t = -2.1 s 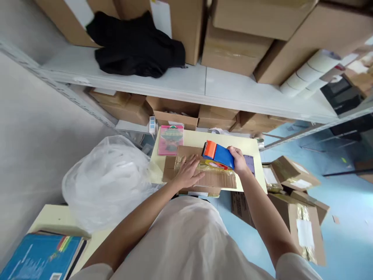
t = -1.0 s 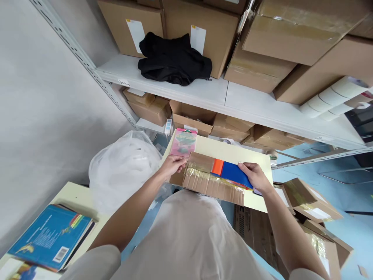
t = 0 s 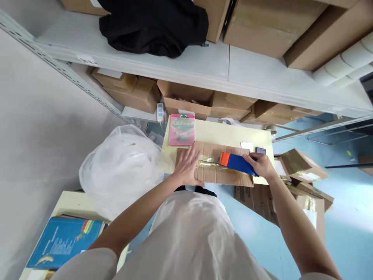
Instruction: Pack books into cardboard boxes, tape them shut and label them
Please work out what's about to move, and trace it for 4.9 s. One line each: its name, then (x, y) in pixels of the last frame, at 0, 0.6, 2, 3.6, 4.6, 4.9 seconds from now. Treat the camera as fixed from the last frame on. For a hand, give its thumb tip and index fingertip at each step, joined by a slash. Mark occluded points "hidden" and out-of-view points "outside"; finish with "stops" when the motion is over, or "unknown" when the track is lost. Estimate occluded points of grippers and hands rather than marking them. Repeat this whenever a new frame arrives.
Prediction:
brown cardboard box with white labels: (220, 164) (220, 163) (216, 162) (212, 164) (218, 158) (216, 158)
blue and orange tape dispenser: (238, 163) (260, 166) (267, 169) (251, 177) stops
left hand: (205, 183)/(200, 152) (206, 183)/(203, 149) (239, 187)/(243, 163) (188, 173)/(183, 160) (199, 148)/(195, 141) (188, 187)/(185, 163)
right hand: (243, 156)/(251, 166) (265, 158)/(274, 167) (267, 167)/(271, 171) (233, 191)/(240, 166) unknown

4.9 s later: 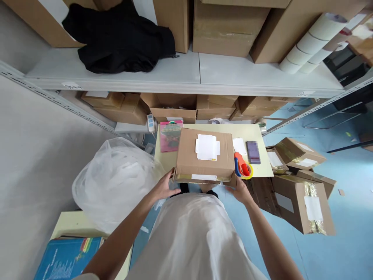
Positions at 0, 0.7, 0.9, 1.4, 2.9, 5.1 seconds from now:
pink wrapped books: (170, 135) (170, 135) (170, 135) (170, 135) (170, 135) (130, 111)
left hand: (179, 189)/(175, 167) (165, 136)/(166, 133) (167, 143)/(164, 136) (178, 162)/(176, 153) (192, 174)/(178, 149) (107, 137)/(105, 131)

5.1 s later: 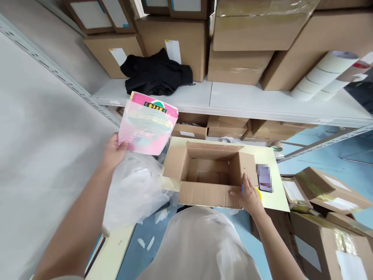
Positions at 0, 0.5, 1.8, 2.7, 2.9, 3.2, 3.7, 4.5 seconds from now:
brown cardboard box with white labels: (211, 175) (211, 177) (211, 180) (209, 168) (209, 166) (208, 172) (206, 160) (207, 162)
pink wrapped books: (148, 124) (218, 163) (205, 167) (205, 167) (205, 167) (205, 167) (205, 167) hidden
left hand: (127, 143)/(127, 138) (190, 156)/(200, 153) (177, 176)/(173, 164) (182, 166)/(183, 152) (187, 172)/(190, 160) (180, 193)/(187, 169) (181, 165)/(180, 157) (186, 165)/(179, 150)
right hand: (232, 189)/(243, 173) (234, 191)/(243, 173) (244, 176)/(245, 166) (232, 153)/(234, 145) (235, 144)/(233, 136) (240, 179)/(228, 168) (236, 170)/(238, 161) (224, 167)/(229, 156)

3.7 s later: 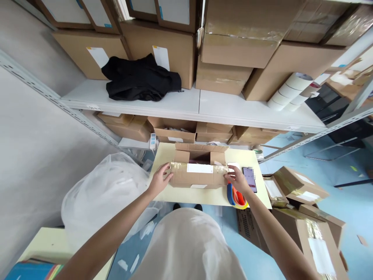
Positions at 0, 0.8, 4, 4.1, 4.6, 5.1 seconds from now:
blue and orange tape dispenser: (237, 197) (237, 197) (215, 165) (215, 165) (229, 163) (232, 171)
left hand: (172, 174)/(171, 165) (177, 173)/(169, 158) (172, 168)/(168, 165) (171, 167)/(165, 160) (185, 193)/(180, 161) (174, 191)/(170, 160)
right hand: (226, 175)/(228, 166) (215, 173)/(219, 161) (217, 158)/(226, 165) (217, 158)/(225, 165) (230, 157)/(239, 164) (233, 167)/(239, 174)

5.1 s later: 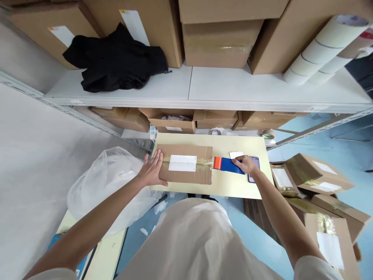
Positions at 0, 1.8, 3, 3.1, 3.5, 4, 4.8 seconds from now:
brown cardboard box with white labels: (184, 164) hidden (184, 161) (182, 160) (182, 161) (194, 157) (201, 164)
blue and orange tape dispenser: (229, 165) (235, 185) (221, 188) (221, 188) (232, 186) (234, 184) (233, 181)
right hand: (232, 160)/(238, 168) (227, 192)/(232, 186) (205, 153)/(207, 150) (207, 154)/(209, 149) (235, 194)/(240, 191) (226, 190)/(228, 189) (241, 189)/(237, 188)

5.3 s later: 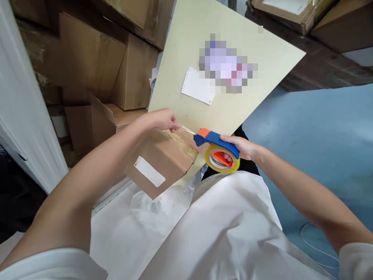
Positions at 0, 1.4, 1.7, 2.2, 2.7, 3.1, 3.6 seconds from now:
brown cardboard box with white labels: (160, 162) (160, 165) (156, 169) (147, 162) (147, 171) (152, 167) (155, 165)
blue and orange tape dispenser: (218, 151) (211, 164) (207, 172) (168, 123) (159, 128) (184, 132) (218, 178)
left hand: (181, 131)/(174, 135) (172, 164)/(177, 147) (169, 168)/(172, 147) (141, 131)/(134, 122) (145, 131)/(145, 122) (144, 131)/(144, 121) (143, 131)/(138, 118)
right hand: (218, 138)/(214, 146) (212, 154)/(206, 160) (206, 160)/(201, 167) (165, 107)/(165, 120) (158, 113)/(163, 110) (199, 133)/(187, 113) (221, 183)/(218, 166)

